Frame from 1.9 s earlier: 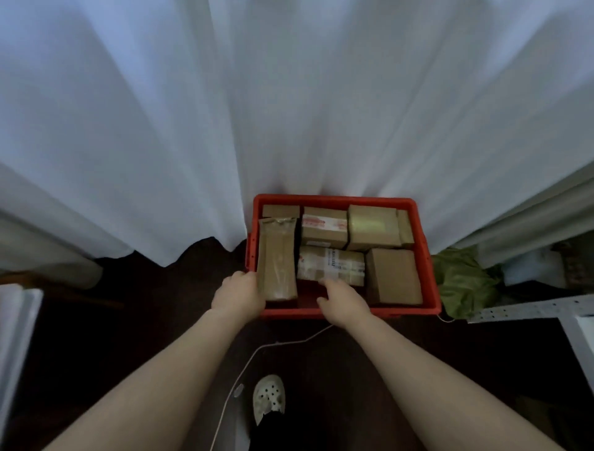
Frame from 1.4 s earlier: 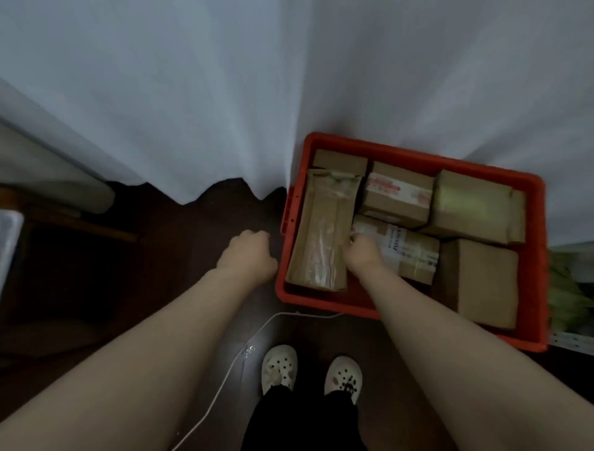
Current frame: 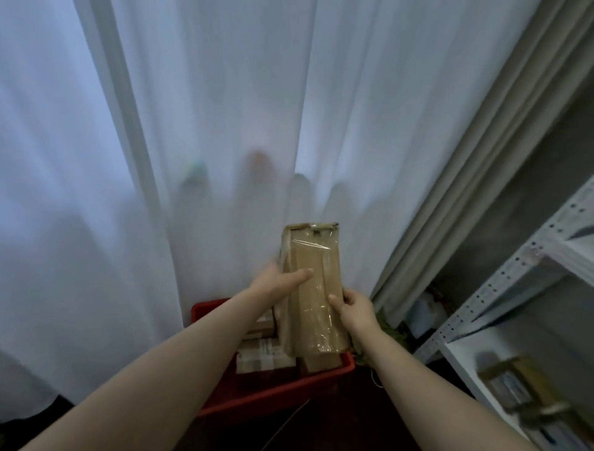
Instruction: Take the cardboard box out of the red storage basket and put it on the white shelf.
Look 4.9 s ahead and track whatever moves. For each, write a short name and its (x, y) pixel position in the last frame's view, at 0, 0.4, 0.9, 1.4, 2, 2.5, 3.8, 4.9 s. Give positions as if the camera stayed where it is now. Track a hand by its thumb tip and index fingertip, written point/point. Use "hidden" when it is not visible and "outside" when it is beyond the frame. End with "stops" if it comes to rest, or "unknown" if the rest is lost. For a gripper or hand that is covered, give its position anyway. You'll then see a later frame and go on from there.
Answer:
large flat cardboard box with printed text: (312, 288) (377, 297) (480, 303) (487, 283) (521, 238) (544, 251) outside outside
left hand: (312, 272)/(293, 266) (403, 278)/(310, 251) (431, 280)/(439, 276) (415, 252)/(424, 239) (419, 225)/(414, 220) (438, 229)/(435, 223) outside outside
right hand: (330, 296)/(327, 292) (390, 326)/(387, 290) (528, 311)/(531, 305) (559, 308)/(554, 297) outside outside outside outside

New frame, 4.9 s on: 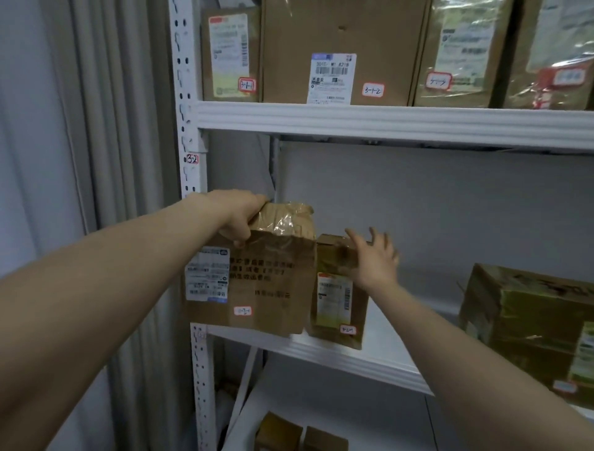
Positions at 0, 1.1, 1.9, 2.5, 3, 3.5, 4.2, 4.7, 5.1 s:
large flat cardboard box with printed text: (252, 272) (276, 279) (274, 275) (272, 276) (267, 276) (267, 274) (267, 269) (259, 270) (259, 270)
narrow cardboard box with yellow-white label: (339, 291) (354, 289) (340, 284) stops
left hand: (243, 245)/(267, 208) (263, 253)/(283, 225) (265, 244)/(283, 212) (260, 246)/(279, 210) (254, 243)/(273, 210) (255, 248)/(273, 209) (230, 267)/(245, 224) outside outside
right hand: (342, 265)/(349, 229) (376, 261)/(368, 238) (358, 261)/(358, 234) (299, 243)/(305, 221) (293, 241)/(297, 222) (286, 248)/(299, 223) (256, 269)/(259, 239) outside outside

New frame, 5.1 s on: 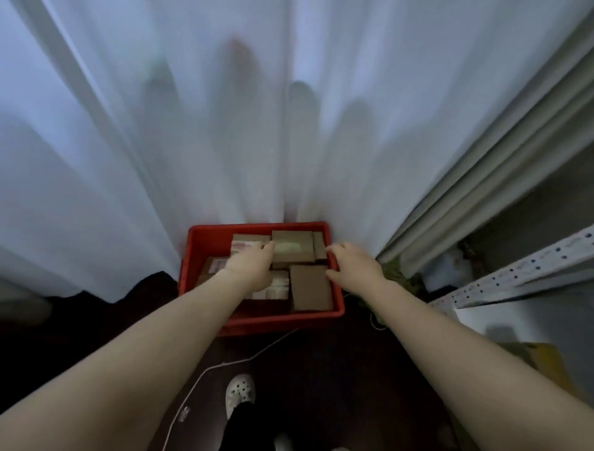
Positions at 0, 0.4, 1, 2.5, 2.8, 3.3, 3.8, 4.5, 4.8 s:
cardboard box with red-printed white tape: (248, 245) (248, 245) (244, 243) (282, 220) (337, 234) (477, 241) (590, 317) outside outside
left hand: (267, 273)/(270, 242) (221, 269)/(220, 249) (224, 259)/(221, 245) (242, 191)/(233, 184) (274, 196)/(283, 205) (400, 209)/(383, 206) (515, 280)/(483, 262) outside outside
right hand: (325, 268)/(327, 246) (282, 266)/(288, 255) (251, 260)/(254, 233) (330, 215)/(332, 212) (420, 229)/(405, 237) (583, 278)/(540, 282) outside outside outside

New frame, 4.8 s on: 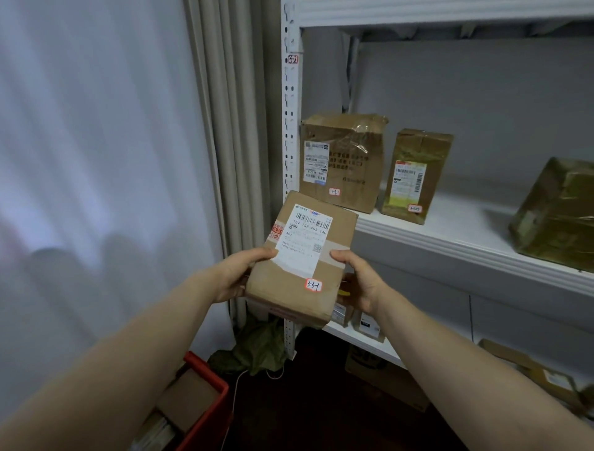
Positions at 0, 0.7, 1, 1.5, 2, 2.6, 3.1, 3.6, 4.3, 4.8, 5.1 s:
cardboard box with red-printed white tape: (302, 258) (304, 325) (300, 336) (295, 332) (294, 338) (292, 340) (300, 331) (307, 323) (310, 310) (314, 301) (315, 299)
small brown cardboard box with white label: (369, 325) (369, 325) (369, 325) (369, 325) (369, 325) (348, 301) (365, 301) (354, 307) stops
left hand: (279, 254)/(279, 260) (309, 299)/(310, 259) (311, 318)/(315, 283) (288, 307)/(299, 264) (280, 309)/(291, 273) (285, 319)/(292, 285) (296, 311)/(301, 278) (303, 304)/(305, 270) (293, 287)/(294, 271) (291, 290)/(301, 277) (291, 289)/(304, 273)
right hand: (328, 259)/(324, 261) (347, 335)/(355, 279) (339, 328)/(350, 274) (303, 312)/(305, 266) (293, 303)/(304, 280) (336, 304)/(339, 277) (343, 307)/(342, 282) (314, 307)/(309, 271) (312, 300)/(316, 271) (312, 295)/(319, 267) (310, 291)/(319, 265)

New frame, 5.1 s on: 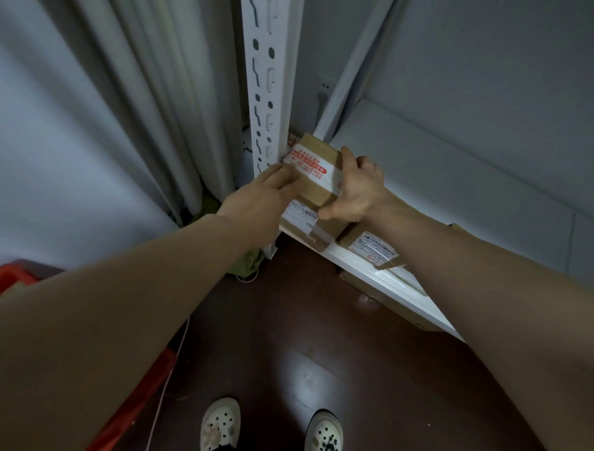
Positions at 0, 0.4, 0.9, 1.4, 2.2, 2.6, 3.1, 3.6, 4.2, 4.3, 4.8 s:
cardboard box with red-printed white tape: (314, 189) (318, 189) (322, 183) (326, 179) (321, 203) stops
left hand: (269, 210)/(305, 168) (281, 215)/(311, 166) (286, 211)/(315, 158) (292, 213)/(315, 153) (222, 284)/(221, 204) outside outside outside outside outside unknown
right hand: (314, 213)/(344, 145) (326, 223)/(332, 145) (330, 209)/(330, 138) (335, 206)/(331, 135) (239, 287)/(244, 184) outside outside outside outside outside unknown

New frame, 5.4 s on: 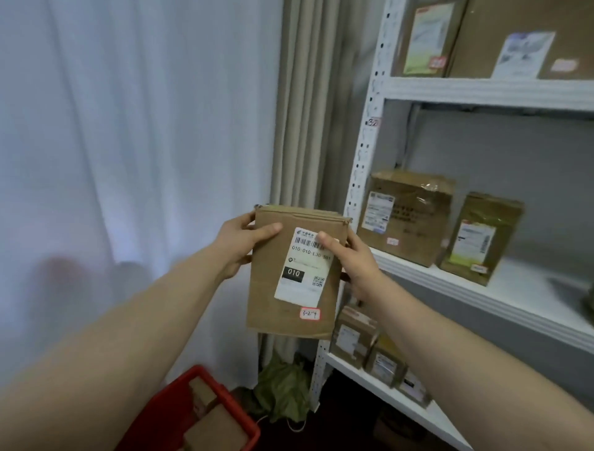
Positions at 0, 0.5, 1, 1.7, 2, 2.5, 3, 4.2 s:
cardboard box with 010 label: (297, 272) (378, 286) (432, 334) (475, 349) (503, 364) (592, 331) (585, 275) (570, 265)
left hand: (281, 225)/(271, 214) (363, 249)/(346, 251) (415, 315)/(410, 311) (465, 314)/(437, 315) (495, 347)/(463, 333) (578, 257)/(555, 280) (560, 221)/(535, 240) (554, 252)/(579, 220)
right hand: (315, 236)/(328, 223) (404, 287)/(407, 280) (462, 323)/(458, 316) (511, 340)/(504, 332) (539, 355)/(531, 348) outside outside (559, 311)/(578, 305)

